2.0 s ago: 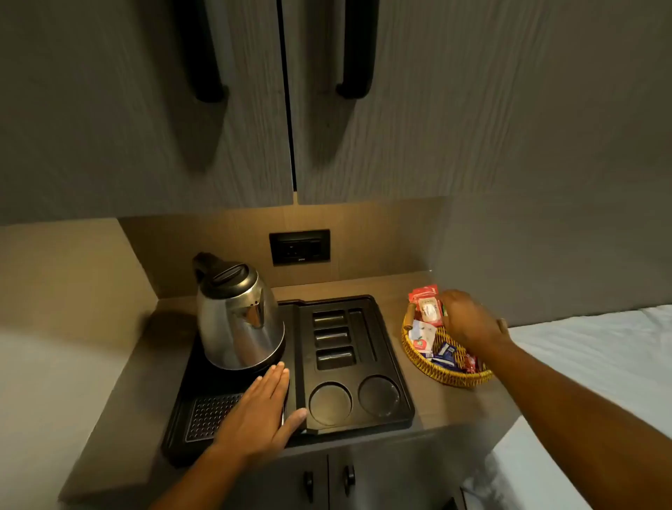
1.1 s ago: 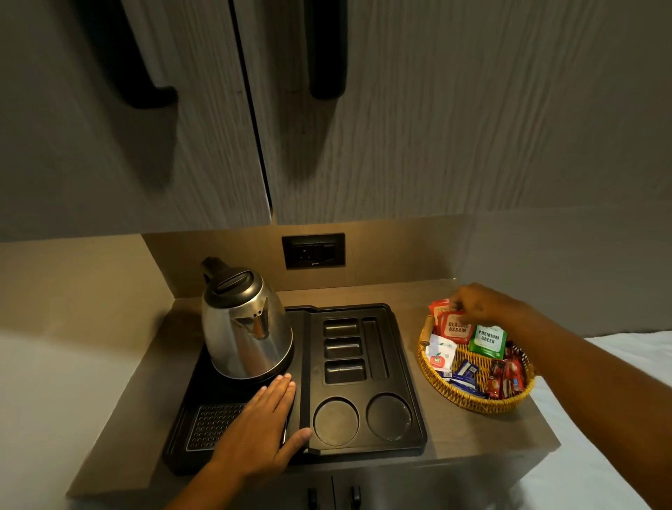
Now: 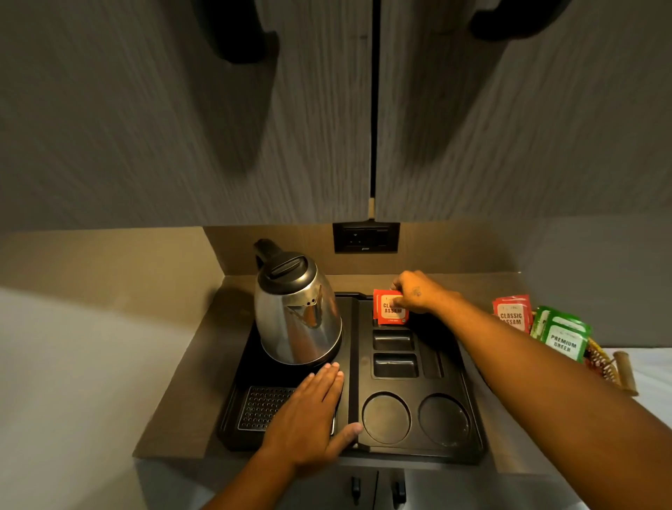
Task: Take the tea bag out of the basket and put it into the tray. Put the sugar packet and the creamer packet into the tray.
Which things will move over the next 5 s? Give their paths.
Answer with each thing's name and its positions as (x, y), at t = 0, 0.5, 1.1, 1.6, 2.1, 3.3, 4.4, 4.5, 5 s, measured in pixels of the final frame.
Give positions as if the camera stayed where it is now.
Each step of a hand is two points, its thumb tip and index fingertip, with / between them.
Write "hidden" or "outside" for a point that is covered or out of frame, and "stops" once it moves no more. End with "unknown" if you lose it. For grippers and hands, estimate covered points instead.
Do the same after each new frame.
green Premium Green tea bags: hidden (564, 342) (570, 333) (394, 331) (397, 328) (392, 329) stops
white sugar packets: (505, 358) (505, 358) (505, 358) (505, 358) (505, 358) (477, 324) (393, 361) stops
blue creamer packets: (532, 384) (532, 384) (532, 384) (532, 384) (532, 384) (532, 384) (518, 385) (518, 385) (435, 328)
right hand: (391, 306)/(392, 299) (557, 353)/(574, 323) (574, 326)/(576, 324) (391, 326)/(390, 321) (400, 339)/(404, 322) (469, 322)/(470, 320) (526, 400)/(520, 387) (522, 398)/(520, 388) (424, 321)/(433, 323)

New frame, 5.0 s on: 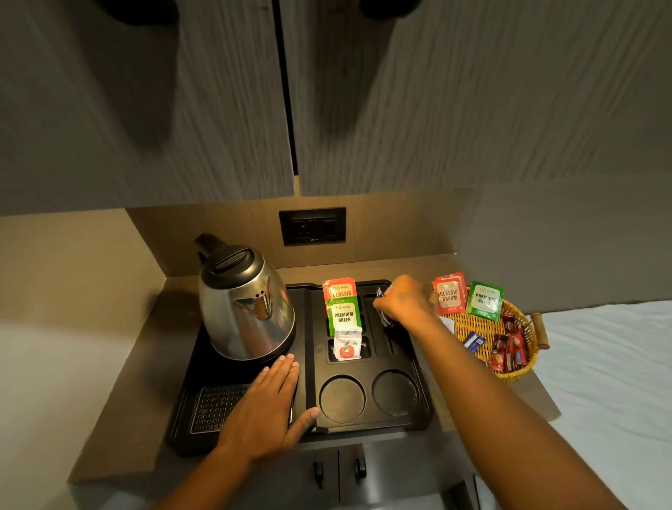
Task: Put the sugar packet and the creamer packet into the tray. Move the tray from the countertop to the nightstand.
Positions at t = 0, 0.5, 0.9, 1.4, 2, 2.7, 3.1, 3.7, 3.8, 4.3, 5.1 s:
red Classic Assam tea bags: (339, 289) (339, 289) (339, 289) (339, 289) (339, 289) (339, 289) (339, 289) (334, 294) (332, 283) (448, 277) hidden
green Premium Green tea bags: (344, 314) (344, 314) (344, 314) (344, 314) (344, 314) (344, 314) (344, 314) (339, 320) (338, 310) (451, 307) hidden
white sugar packets: (348, 344) (348, 344) (348, 344) (348, 344) (348, 344) (348, 344) (348, 344) (342, 353) (342, 343) (455, 349) hidden
blue creamer packets: (383, 308) (376, 315) (376, 310) (376, 310) (376, 310) (376, 310) (376, 310) (373, 315) (373, 304) (526, 327) hidden
red coffee sachets: (500, 353) (500, 353) (497, 358) (494, 339) (465, 310) (378, 334) (378, 334) (377, 345) (376, 334) (509, 354) hidden
black compartment tray: (304, 363) (304, 363) (304, 363) (304, 363) (304, 363) (304, 363) (304, 363) (296, 363) (294, 355) (391, 368) hidden
steel electric kettle: (246, 303) (246, 303) (246, 303) (246, 303) (246, 303) (246, 303) (246, 303) (236, 312) (228, 303) (325, 268) hidden
right hand: (374, 304)/(383, 304) (373, 299)/(385, 298) (491, 339)/(504, 336) (490, 349)/(500, 345) (457, 309)/(471, 321) (385, 329)/(401, 330) (390, 324)/(396, 326) (399, 324)/(399, 337) (401, 316)/(399, 333) (541, 339)/(537, 345) unknown

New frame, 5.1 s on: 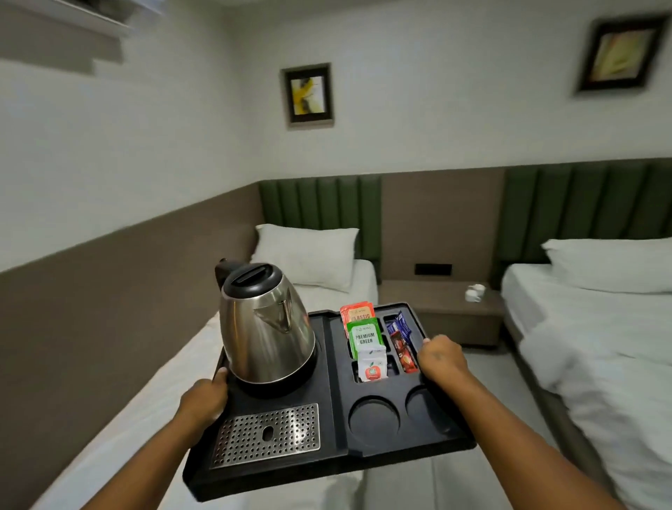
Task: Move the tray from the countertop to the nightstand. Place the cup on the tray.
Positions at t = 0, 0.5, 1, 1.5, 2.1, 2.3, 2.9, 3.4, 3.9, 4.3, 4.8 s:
red Classic Assam tea bags: (358, 312) (442, 257) (442, 236) (438, 266) (434, 285) stops
green Premium Green tea bags: (365, 335) (446, 270) (445, 242) (439, 270) (435, 289) stops
white sugar packets: (372, 365) (451, 282) (448, 249) (439, 273) (435, 293) stops
blue creamer packets: (399, 327) (470, 262) (461, 238) (451, 269) (446, 288) stops
red coffee sachets: (404, 353) (473, 275) (462, 245) (450, 272) (445, 292) stops
black compartment tray: (329, 391) (422, 294) (428, 255) (426, 274) (424, 293) stops
steel electric kettle: (265, 326) (388, 250) (405, 229) (409, 258) (407, 279) stops
white cup: (479, 289) (479, 289) (479, 289) (479, 289) (479, 289) (479, 289) (479, 289) (472, 288) (450, 287) (446, 295) (444, 269)
white cup: (472, 295) (472, 295) (472, 295) (472, 295) (472, 295) (472, 295) (472, 295) (470, 295) (435, 294) (436, 296) (435, 270)
left hand: (230, 363)/(228, 393) (360, 269)/(356, 288) (388, 236)/(386, 251) (397, 267)/(395, 275) (395, 286)/(394, 292) (395, 286)/(394, 291) (414, 290)/(406, 295) (468, 295)/(467, 289) (437, 298)/(435, 290) (437, 301)/(435, 294) (439, 267)/(432, 258)
right hand: (432, 343)/(433, 355) (489, 273)/(492, 283) (472, 241)/(472, 250) (457, 272)/(460, 276) (452, 292)/(453, 293) (452, 293)/(454, 293) (464, 282)/(465, 282) (471, 293)/(472, 287) (448, 293)/(451, 287) (444, 303)/(446, 296) (445, 265)/(451, 257)

